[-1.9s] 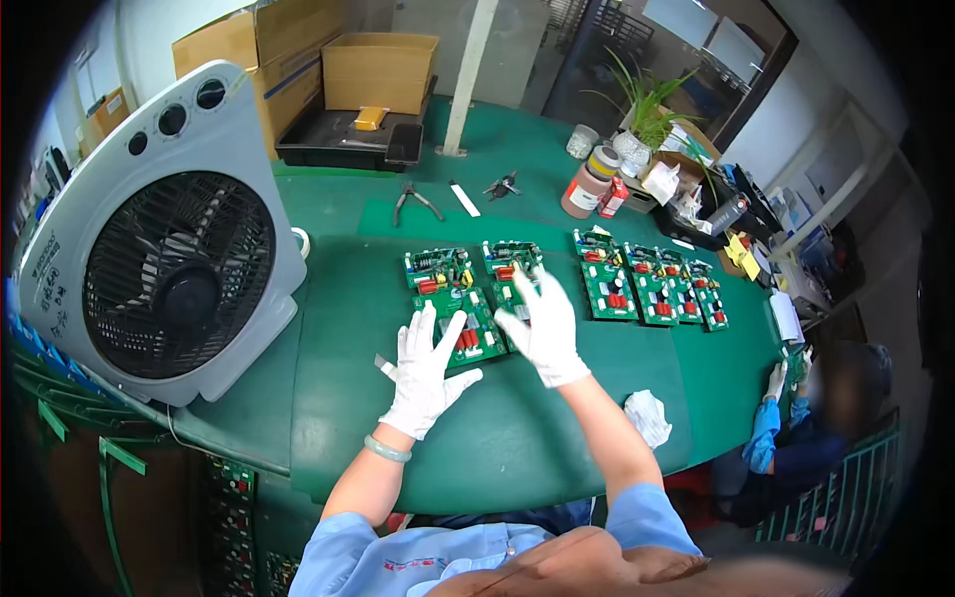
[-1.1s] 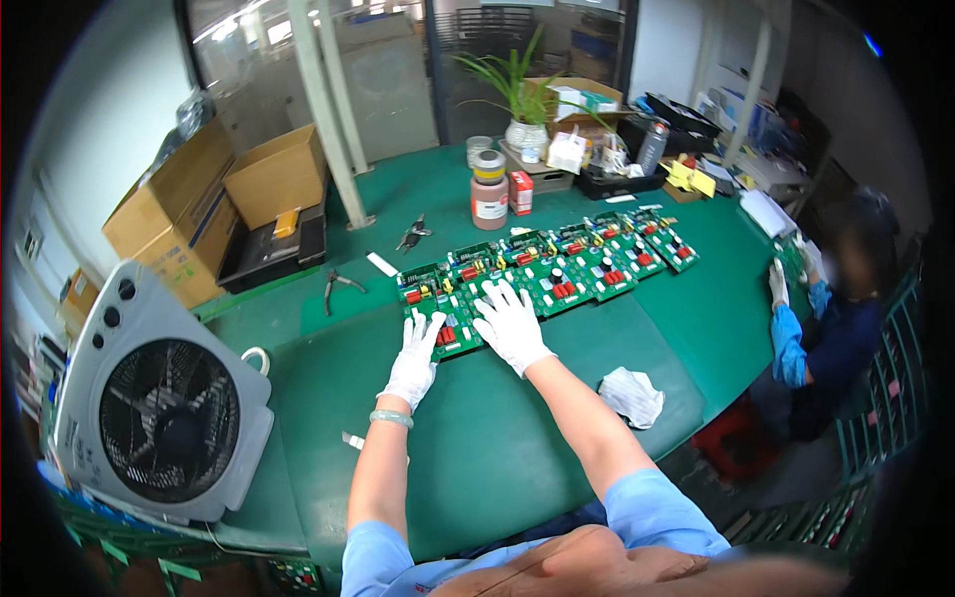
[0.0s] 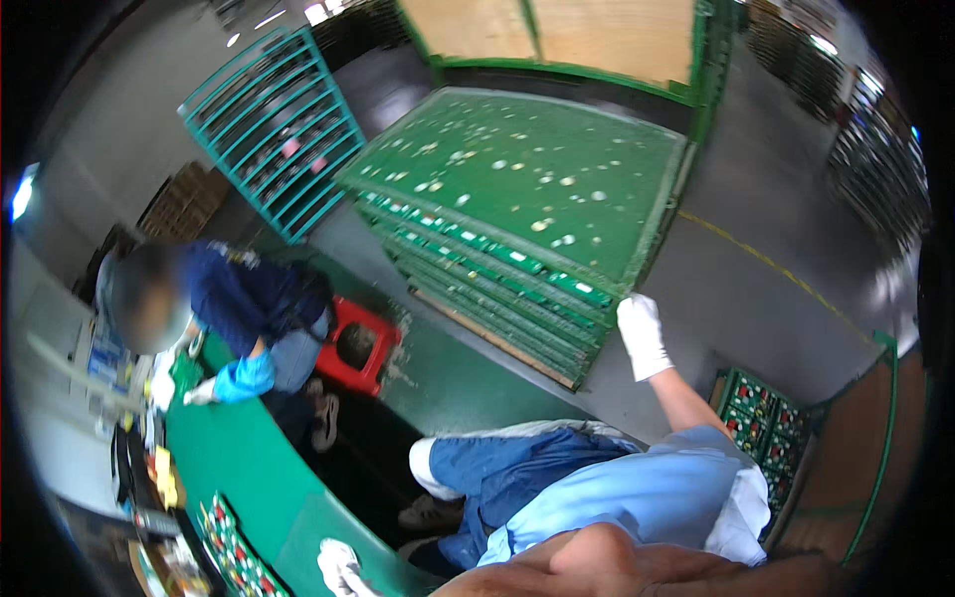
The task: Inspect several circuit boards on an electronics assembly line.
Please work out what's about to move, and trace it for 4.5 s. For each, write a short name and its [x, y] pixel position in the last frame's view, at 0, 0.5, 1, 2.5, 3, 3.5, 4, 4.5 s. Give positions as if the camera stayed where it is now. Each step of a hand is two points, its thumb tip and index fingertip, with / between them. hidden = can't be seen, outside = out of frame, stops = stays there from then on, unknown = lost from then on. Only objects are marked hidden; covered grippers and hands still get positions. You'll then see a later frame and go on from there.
green-framed hinged wooden rack tray: [515, 179] [505, 112] [568, 53] [589, 59] [554, 81] stops
left hand: [341, 581]/[332, 581] [396, 551]/[379, 532] [392, 545]/[384, 534] [422, 510]/[411, 501] [443, 532]/[421, 528] [453, 556]/[427, 560] [460, 546]/[446, 543] [413, 532]/[414, 511]
right hand: [628, 302]/[630, 295] [679, 163]/[651, 177] [661, 13]/[663, 13] [666, 75]/[671, 70] [421, 414]/[409, 404] [463, 484]/[456, 482] [453, 381]/[450, 378] [462, 384]/[457, 391]

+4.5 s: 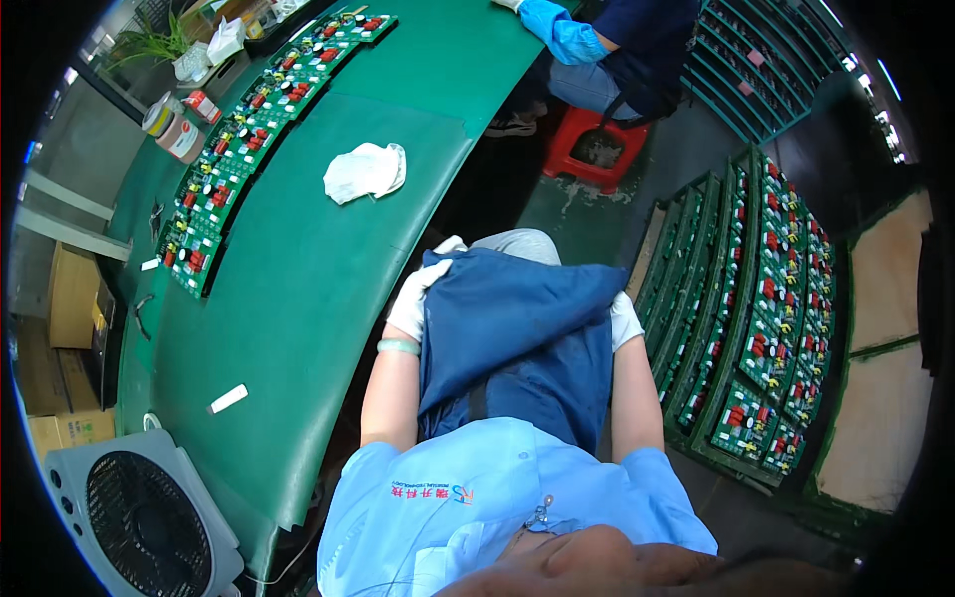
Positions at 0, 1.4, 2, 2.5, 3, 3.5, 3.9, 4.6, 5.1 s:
green circuit board: [743, 421] [743, 421] [743, 421] [743, 421] [738, 424] [685, 224] [287, 292] [288, 350] [298, 334]
white cloth rag: [364, 173] [364, 173] [364, 173] [364, 173] [364, 173] [364, 173] [364, 173] [345, 180] [256, 193]
blade with white wrapped handle: [228, 398] [207, 411] [309, 297] hidden hidden hidden hidden hidden hidden
left hand: [438, 257]/[460, 251] [378, 476]/[361, 468] [266, 376]/[255, 359] [306, 317]/[308, 303] [289, 316]/[294, 300] [307, 331]/[308, 314] [280, 390]/[233, 374] [255, 391]/[251, 366] [255, 376]/[247, 347]
right hand: [599, 279]/[589, 274] [248, 417]/[208, 401] [301, 300]/[310, 309] [705, 290]/[710, 274] [762, 409]/[761, 414] [730, 249]/[724, 219] [301, 294]/[284, 283] [364, 195]/[342, 189] [265, 206]/[240, 199]

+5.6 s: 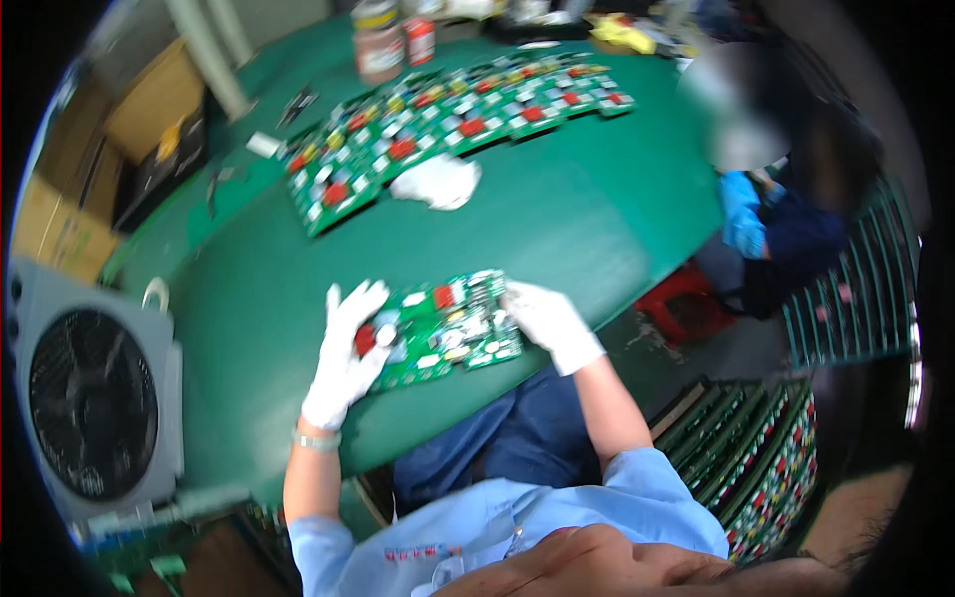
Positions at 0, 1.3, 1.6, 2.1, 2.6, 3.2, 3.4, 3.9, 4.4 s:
green circuit board: [440, 328] [423, 342] stops
left hand: [381, 335]/[382, 298] [342, 340]/[345, 335] [341, 339]/[343, 334] [339, 339]/[340, 333] [327, 337]/[333, 340] [328, 334]/[335, 340] [329, 333]/[336, 340] [336, 336]/[339, 347] [346, 372]/[324, 319]
right hand: [502, 307]/[499, 286] [517, 288]/[504, 279] [516, 289]/[504, 278] [516, 290]/[503, 280] [518, 290]/[505, 280] [515, 287]/[505, 273] [516, 288]/[507, 270] [525, 302]/[516, 288] [515, 312]/[507, 303]

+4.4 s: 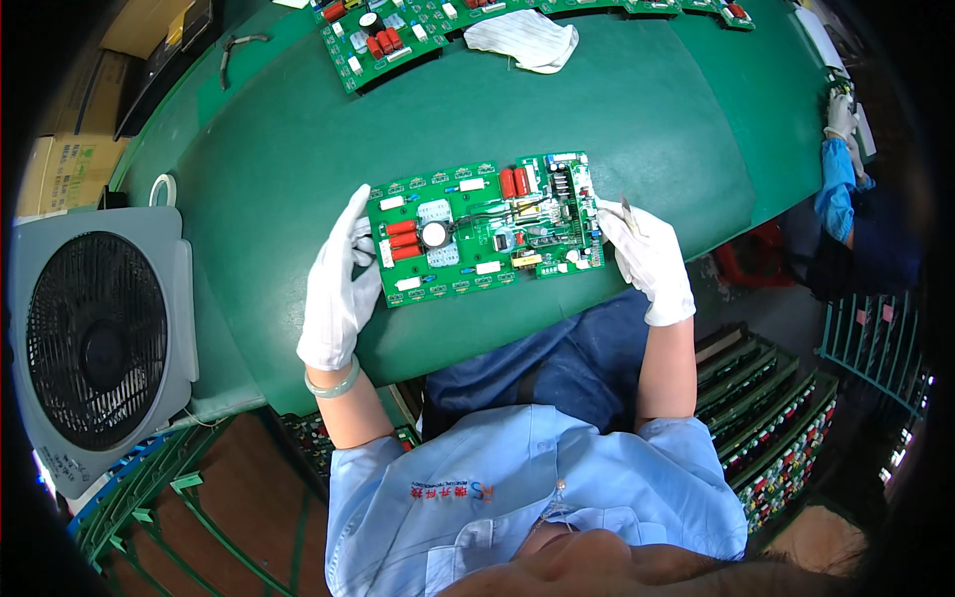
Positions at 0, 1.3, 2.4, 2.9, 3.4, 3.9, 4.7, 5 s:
green circuit board: [483, 228] [509, 227] [526, 229] [538, 221] [530, 212] [533, 217] [529, 222] [574, 233]
blade with white wrapped handle: [630, 219] [655, 211] [665, 219] [606, 268] [530, 326] [493, 333] [438, 347] [581, 340]
left hand: [387, 259]/[364, 193] [425, 259]/[333, 193] [416, 246]/[357, 176] [450, 237]/[470, 205] [448, 229]/[473, 196] [443, 238]/[475, 210] [461, 254]/[473, 201] [520, 294]/[523, 237]
right hand: [606, 216]/[595, 201] [631, 215]/[621, 202] [636, 222]/[625, 210] [686, 214]/[667, 201] [558, 294]/[539, 243] [523, 303]/[504, 254] [468, 318]/[446, 270] [576, 348]/[585, 294]

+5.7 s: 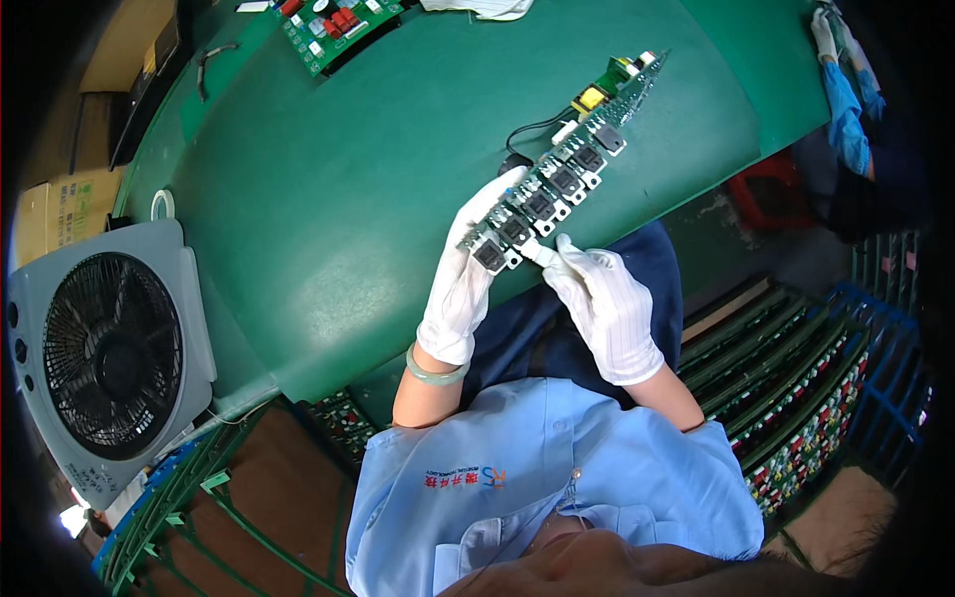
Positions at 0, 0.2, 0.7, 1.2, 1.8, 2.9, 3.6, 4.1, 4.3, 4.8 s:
blade with white wrapped handle: [542, 255] [541, 256] [549, 260] [562, 262] [542, 273] [548, 273] [573, 276] [553, 273] [551, 274] [549, 304]
left hand: [480, 236]/[505, 182] [488, 238]/[511, 177] [496, 247]/[519, 178] [496, 250]/[519, 181] unknown
right hand: [561, 280]/[570, 251] [564, 278]/[571, 251] [556, 277]/[564, 252] [565, 278]/[572, 248] [553, 288]/[547, 253] [554, 285]/[553, 249] [584, 285]/[588, 271] [555, 280]/[559, 260] [555, 280]/[558, 261] [562, 305]/[549, 287]

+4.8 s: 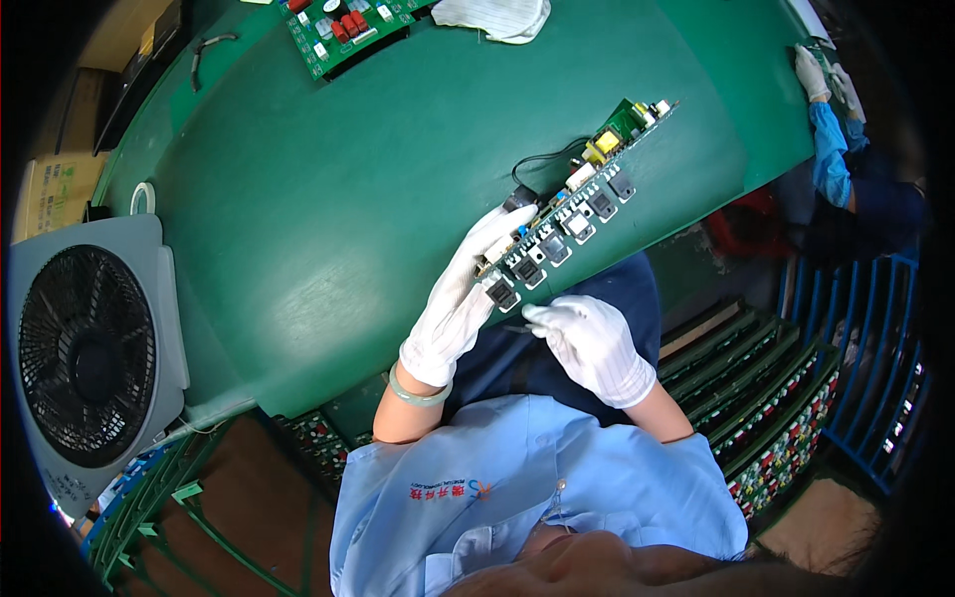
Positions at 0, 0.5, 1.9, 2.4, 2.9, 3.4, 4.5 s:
green circuit board: [570, 201] [565, 200] [547, 233] [545, 234] [549, 236] [546, 237] [568, 233]
blade with white wrapped handle: [534, 328] [619, 233] [564, 268] [568, 268] [564, 270] hidden [646, 265]
right hand: [547, 330]/[535, 312] [621, 243]/[623, 240] [583, 285]/[585, 260] [584, 287]/[586, 265] [581, 288]/[587, 264] [600, 259]/[601, 229] [623, 257]/[632, 220]

